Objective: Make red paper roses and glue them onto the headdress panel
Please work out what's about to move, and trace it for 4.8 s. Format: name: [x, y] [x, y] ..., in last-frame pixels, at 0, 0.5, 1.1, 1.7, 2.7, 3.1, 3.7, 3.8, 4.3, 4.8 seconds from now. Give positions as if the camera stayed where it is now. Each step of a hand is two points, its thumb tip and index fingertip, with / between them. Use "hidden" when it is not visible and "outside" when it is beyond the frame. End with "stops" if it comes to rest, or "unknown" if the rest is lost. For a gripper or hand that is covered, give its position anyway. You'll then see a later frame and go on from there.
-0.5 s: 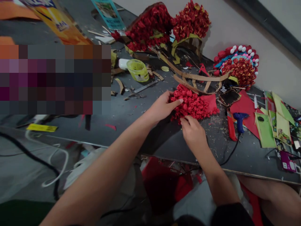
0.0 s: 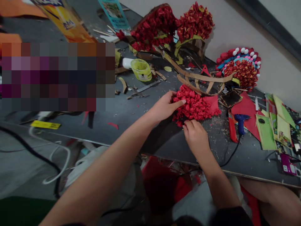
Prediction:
small red paper rose: [185, 124] [219, 108] [212, 105] [211, 105] [211, 104] [210, 104] [210, 103] [210, 104] hidden hidden
right hand: [185, 127]/[184, 124] [218, 110]/[216, 102] [215, 107]/[209, 103] [212, 106]/[208, 104] [212, 105]/[208, 102] [211, 106]/[208, 103] [213, 106]/[209, 101] [217, 106]/[212, 100] [237, 126]/[244, 125] [240, 126]/[245, 126]

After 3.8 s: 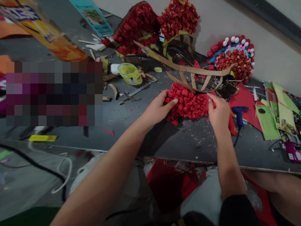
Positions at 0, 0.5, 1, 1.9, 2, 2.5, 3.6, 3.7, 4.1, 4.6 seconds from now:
blue hot glue gun: [239, 113] [239, 112] [241, 112] [227, 114] [226, 114] [224, 114] [227, 111] [225, 111] [222, 111] [221, 112]
right hand: [211, 100]/[206, 95] [237, 119]/[244, 116] [240, 118]/[245, 117] [226, 123]/[224, 125] [224, 123]/[223, 126] [222, 122]/[221, 125] [222, 119]/[222, 118] [222, 119]/[221, 119] [219, 119]/[219, 122] [218, 120]/[219, 119]

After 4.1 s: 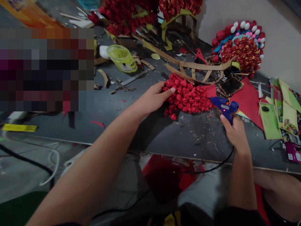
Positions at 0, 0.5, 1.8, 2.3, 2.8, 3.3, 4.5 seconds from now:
blue hot glue gun: [226, 107] [224, 108] [222, 103] [243, 103] [246, 106] stops
small red paper rose: [174, 117] [174, 117] [174, 117] [174, 117] [176, 116] [195, 121] [207, 104]
left hand: [177, 88]/[173, 92] [176, 88]/[175, 92] [179, 88]/[175, 92] [176, 88]/[172, 87] [175, 121]/[178, 118] [191, 122]/[194, 120] [178, 95]/[173, 94]
right hand: [221, 116]/[221, 119] [220, 117]/[221, 116] [218, 111]/[218, 111] [236, 110]/[237, 111] [246, 111]/[251, 106] [197, 123]/[196, 121] [207, 103]/[206, 103]

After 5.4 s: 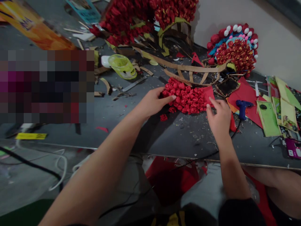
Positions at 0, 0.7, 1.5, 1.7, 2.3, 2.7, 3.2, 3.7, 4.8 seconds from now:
small red paper rose: [164, 117] [164, 117] [164, 117] [164, 117] [164, 117] [164, 117] [168, 109] [199, 99] [211, 100]
left hand: [176, 96]/[172, 98] [176, 96]/[174, 97] [176, 95]/[173, 97] [176, 96]/[173, 97] [176, 96]/[171, 100] [176, 96]/[173, 98] [177, 97]/[175, 93] [178, 99]/[175, 92] [179, 102]/[177, 89]
right hand: [206, 105]/[203, 100] [199, 104]/[197, 100] [208, 99]/[205, 98] [208, 99]/[205, 99] [207, 99]/[205, 100] [204, 100]/[201, 98] [175, 112]/[174, 113] [202, 105]/[200, 104] [214, 101]/[207, 100]

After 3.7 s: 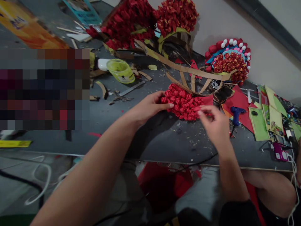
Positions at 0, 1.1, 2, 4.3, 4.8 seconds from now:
small red paper rose: [199, 110] [209, 109] [207, 109] hidden hidden
left hand: [177, 106]/[174, 99] [177, 109]/[176, 96] [175, 109]/[174, 96] [176, 107]/[168, 103] unknown
right hand: [200, 113]/[198, 112] [210, 108]/[204, 107] [208, 107]/[203, 107] [230, 133]/[226, 128] [235, 123]/[235, 124]

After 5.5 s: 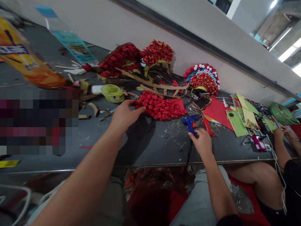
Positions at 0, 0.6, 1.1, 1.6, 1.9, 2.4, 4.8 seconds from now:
red paper sheet: [217, 110] [217, 110] [218, 110] [218, 108] [222, 108] [226, 98] [171, 141]
left hand: [146, 107]/[138, 103] [147, 108]/[140, 106] [147, 109]/[141, 106] [145, 111]/[139, 103] [146, 109]/[138, 104] [145, 103]/[134, 97] [166, 122]/[171, 122]
right hand: [194, 131]/[196, 131] [215, 120]/[214, 119] [214, 118]/[213, 117] [220, 116]/[220, 117] [226, 115]/[226, 115] [226, 114]/[225, 116] [181, 145]/[177, 126]

